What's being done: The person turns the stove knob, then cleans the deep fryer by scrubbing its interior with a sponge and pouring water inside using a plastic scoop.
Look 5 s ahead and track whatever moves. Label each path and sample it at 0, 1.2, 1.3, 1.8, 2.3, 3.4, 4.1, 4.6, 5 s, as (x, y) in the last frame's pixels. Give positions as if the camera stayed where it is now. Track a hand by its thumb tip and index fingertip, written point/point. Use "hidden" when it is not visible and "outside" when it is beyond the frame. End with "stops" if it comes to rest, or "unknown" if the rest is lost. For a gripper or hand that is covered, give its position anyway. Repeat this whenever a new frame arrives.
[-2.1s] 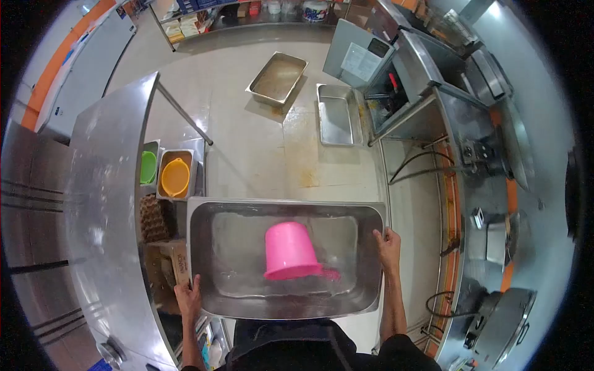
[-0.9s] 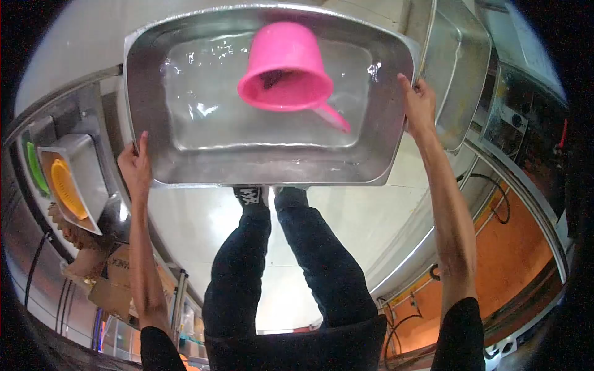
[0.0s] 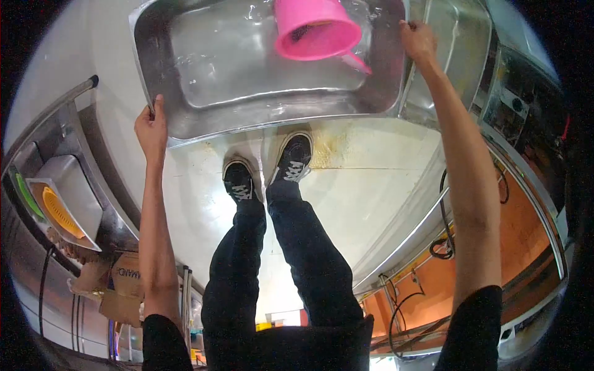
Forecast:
large stainless steel water pan: (269, 60) (292, 43) stops
slotted metal spatula with wooden handle: hidden (469, 343) (469, 343) (469, 343) (469, 343) (466, 345) outside (519, 333) (527, 326)
left hand: (160, 95)/(161, 116) outside outside outside (416, 352)/(418, 343) (498, 354)/(499, 345) (508, 341)/(508, 333) outside outside
right hand: (399, 21)/(407, 25) outside outside outside/(321, 370) outside (456, 359)/(457, 356) outside (510, 352)/(511, 348) (519, 346)/(518, 344)

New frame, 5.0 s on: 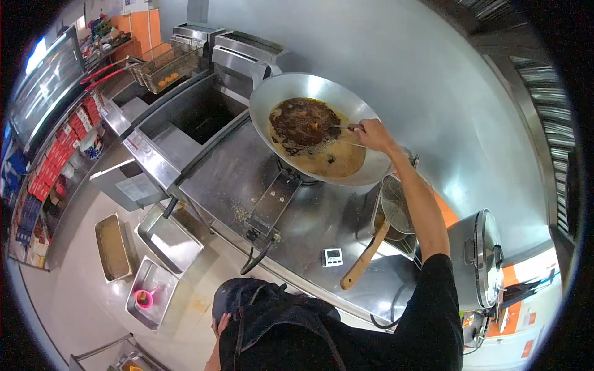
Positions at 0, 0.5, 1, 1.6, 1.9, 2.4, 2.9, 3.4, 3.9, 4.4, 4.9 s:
slotted metal spatula with wooden handle: (338, 127) (325, 128) (347, 155) (325, 124) (351, 129) (330, 125) (328, 115) (388, 137) (427, 143) (419, 139) (380, 145)
left hand: (235, 323)/(229, 315) (233, 320)/(232, 311) (228, 315)/(232, 308) (237, 318)/(238, 310) (239, 317)/(239, 309) (241, 318)/(242, 310) (239, 322)/(241, 306) (249, 234)/(251, 239) (248, 230)/(253, 236) (243, 228)/(250, 234) (241, 232)/(247, 238)
right hand: (356, 127)/(361, 128) (352, 134)/(357, 133) (362, 154)/(367, 156) (338, 132)/(344, 133) (362, 127)/(369, 130) (344, 128)/(350, 130) (349, 127)/(352, 121) (414, 151)/(416, 150) (451, 166)/(452, 166) (446, 161)/(446, 164) (395, 165)/(399, 175)

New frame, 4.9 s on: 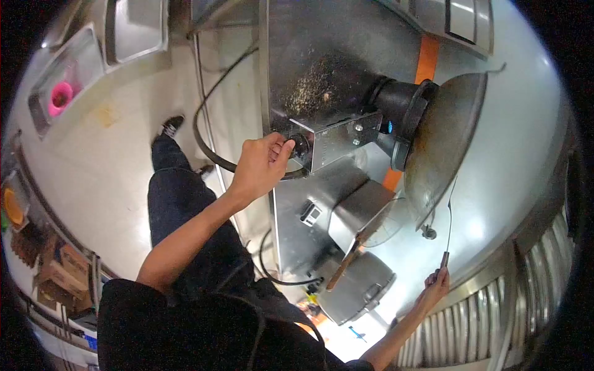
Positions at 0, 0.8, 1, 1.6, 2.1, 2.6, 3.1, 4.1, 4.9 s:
slotted metal spatula with wooden handle: (449, 227) (450, 231) (451, 231) (435, 239) (431, 243) (421, 273) (370, 267) (366, 252) hidden
left hand: (293, 140)/(285, 147) (284, 146)/(279, 150) (289, 148)/(282, 148) (301, 152)/(292, 144) (298, 153)/(288, 143) (233, 173)/(227, 157) (149, 246)/(144, 248) (163, 248)/(155, 238) (105, 283)/(108, 283)
right hand: (446, 266)/(438, 268) (448, 249)/(444, 245) (444, 258)/(440, 255) (426, 274)/(425, 268) (422, 279)/(418, 277) (411, 298)/(407, 292) (360, 283)/(364, 279) (304, 276)/(303, 273) (176, 265)/(175, 256)

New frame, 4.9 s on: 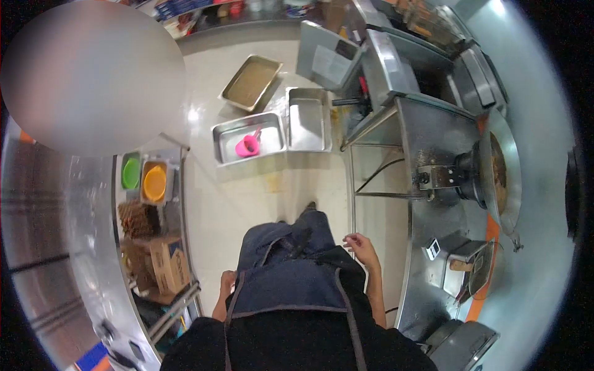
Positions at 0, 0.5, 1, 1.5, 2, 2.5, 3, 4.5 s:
pink plastic scoop: (248, 147) (248, 147) (248, 147) (244, 149) (251, 135) (256, 134) (259, 130) (268, 78)
yellow-green sponge with steel wool: hidden hidden (244, 141) hidden hidden hidden (241, 145) (209, 132)
left hand: (237, 269)/(236, 273) (242, 175)/(240, 176) (253, 146)/(248, 138) (249, 151)/(247, 149) (255, 138)/(254, 135) (259, 136)/(257, 134) (243, 146)/(239, 145) (208, 130)/(205, 128)
right hand: (347, 237)/(345, 236) (316, 149)/(316, 151) (259, 124)/(257, 123) (253, 141)/(253, 141) (260, 138)/(260, 139) (263, 142)/(264, 141) (263, 139)/(266, 134) (275, 85)/(272, 92)

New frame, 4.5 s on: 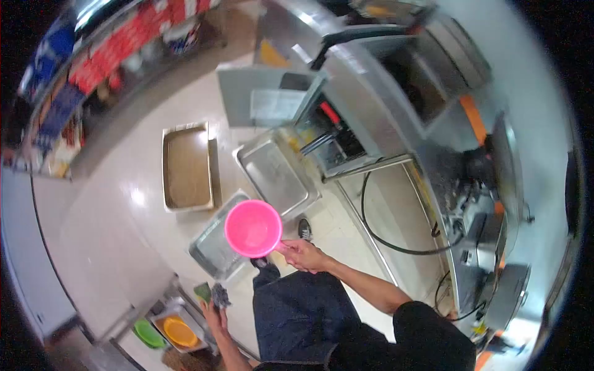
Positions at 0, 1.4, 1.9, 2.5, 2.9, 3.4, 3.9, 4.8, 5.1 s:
pink plastic scoop: (253, 228) (427, 54) (443, 55) (457, 65) (461, 55) (408, 38) (383, 49) (363, 55) (286, 123)
yellow-green sponge with steel wool: (213, 294) (276, 188) (272, 192) (270, 195) (290, 192) (308, 158) (346, 119) (283, 214) (263, 244)
left hand: (213, 299)/(204, 294) (290, 191)/(276, 181) (283, 194)/(275, 185) (279, 201)/(274, 192) (297, 195)/(294, 184) (324, 154)/(313, 151) (366, 113)/(352, 116) (329, 154)/(325, 151) (254, 247)/(257, 233)
right hand: (281, 244)/(275, 247) (423, 64)/(422, 70) (437, 64)/(436, 66) (451, 84)/(452, 82) (459, 73)/(455, 73) (426, 74)/(413, 70) (406, 78)/(402, 74) (385, 112)/(380, 93) (326, 169)/(315, 155)

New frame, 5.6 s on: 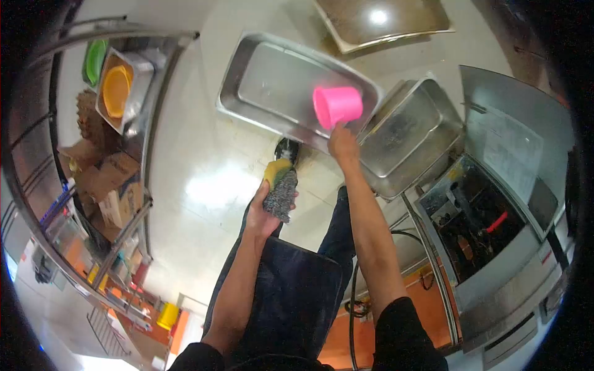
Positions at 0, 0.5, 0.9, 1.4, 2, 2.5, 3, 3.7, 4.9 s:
pink plastic scoop: (337, 106) (320, 96) (295, 89) (302, 96) hidden hidden (511, 344) (514, 342) (500, 359)
yellow-green sponge with steel wool: (280, 188) (281, 189) (279, 187) (282, 188) (312, 240) hidden (529, 300) (527, 266) (497, 312)
left hand: (262, 178)/(282, 171) (263, 184)/(284, 172) (259, 181)/(283, 171) (261, 181)/(283, 172) (307, 229)/(331, 215) unknown
right hand: (337, 131)/(341, 122) (314, 115)/(317, 114) (295, 108)/(299, 108) (317, 131)/(313, 124) outside unknown

